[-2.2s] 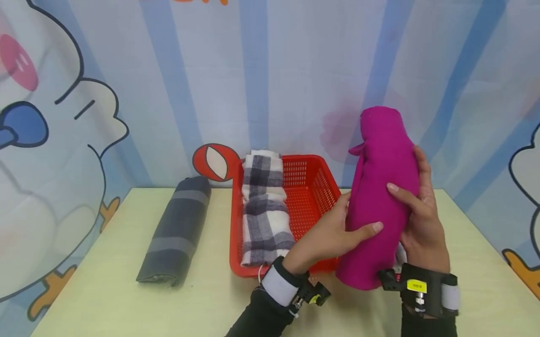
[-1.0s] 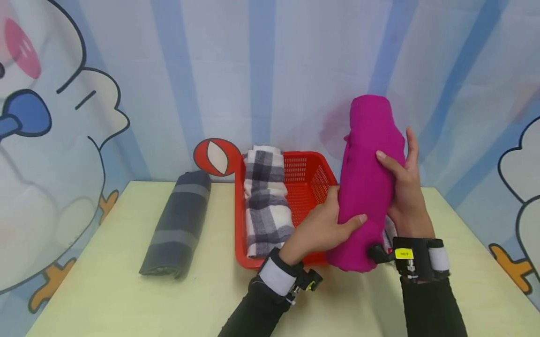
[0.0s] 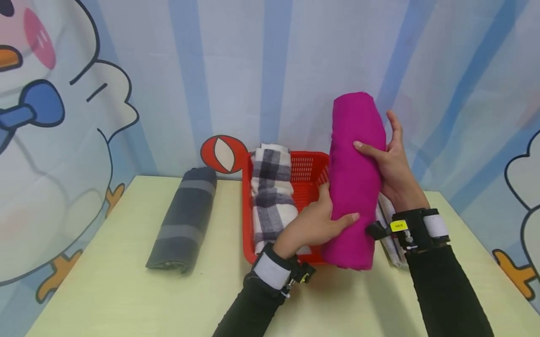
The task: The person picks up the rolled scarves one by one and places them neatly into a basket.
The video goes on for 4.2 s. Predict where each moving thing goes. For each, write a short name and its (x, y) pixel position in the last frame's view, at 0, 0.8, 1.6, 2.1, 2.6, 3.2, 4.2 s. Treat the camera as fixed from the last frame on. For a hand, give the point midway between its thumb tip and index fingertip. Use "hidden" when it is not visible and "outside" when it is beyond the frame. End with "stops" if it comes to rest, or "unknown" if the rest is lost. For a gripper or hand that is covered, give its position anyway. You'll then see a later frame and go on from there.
magenta rolled scarf: (354, 180) (342, 192) (331, 201) (325, 202) (322, 204) (318, 204) (311, 200)
left hand: (339, 197) (329, 201) (319, 205) (315, 205) (320, 214) (321, 219) (323, 242)
right hand: (364, 129) (349, 134) (332, 147) (321, 152) (314, 161) (310, 170) (310, 177)

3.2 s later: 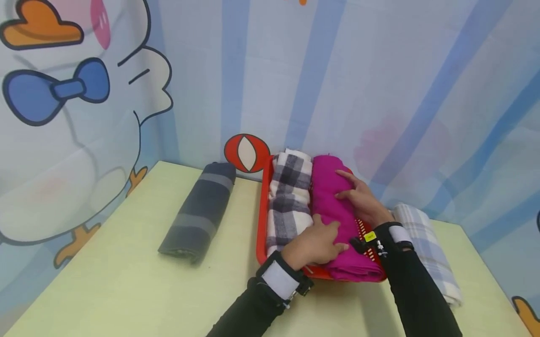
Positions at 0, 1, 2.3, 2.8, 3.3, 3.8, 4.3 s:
left hand: (336, 231) (336, 255) (337, 244) (328, 217) (319, 209) (311, 198) (301, 194)
right hand: (330, 181) (327, 188) (321, 188) (325, 185) (325, 183) (322, 182) (317, 181)

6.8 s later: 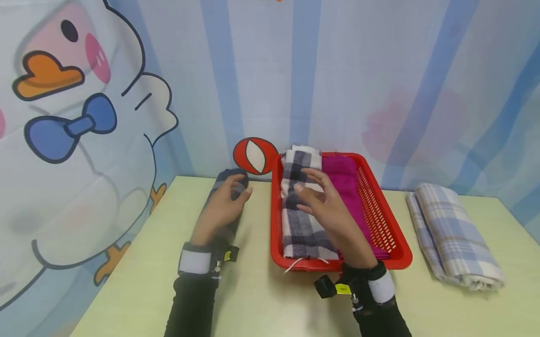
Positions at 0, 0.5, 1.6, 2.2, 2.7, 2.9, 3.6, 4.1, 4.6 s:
left hand: (248, 183) (237, 183) (220, 191) (218, 196) (218, 200) (218, 200) unknown
right hand: (297, 179) (286, 181) (265, 183) (256, 185) (248, 187) (244, 189) (247, 188) stops

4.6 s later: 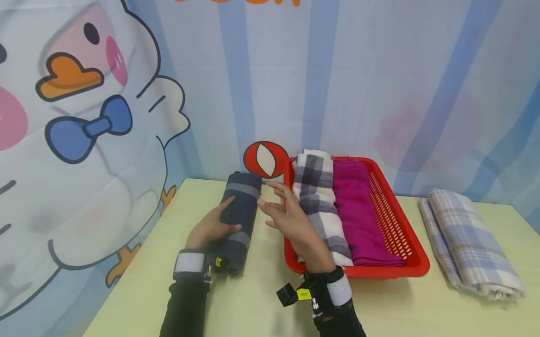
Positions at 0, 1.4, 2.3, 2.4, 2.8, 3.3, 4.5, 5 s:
dark gray striped rolled scarf: (237, 221) (235, 204) (237, 191) (237, 189) (238, 188) (244, 184) (256, 182) (263, 183)
left hand: (239, 207) (234, 188) (232, 177) (233, 176) (234, 174) (237, 171) (250, 169) (256, 170)
right hand: (263, 190) (269, 188) (273, 188) stops

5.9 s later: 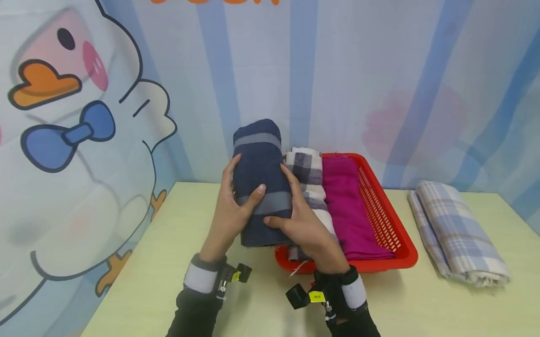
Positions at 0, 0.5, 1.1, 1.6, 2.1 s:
dark gray striped rolled scarf: (262, 183) (272, 187) (282, 187) (281, 184) (285, 186)
left hand: (254, 170) (260, 169) (268, 160) (271, 158) (279, 162)
right hand: (273, 190) (279, 189) (289, 190) (291, 193) (295, 196)

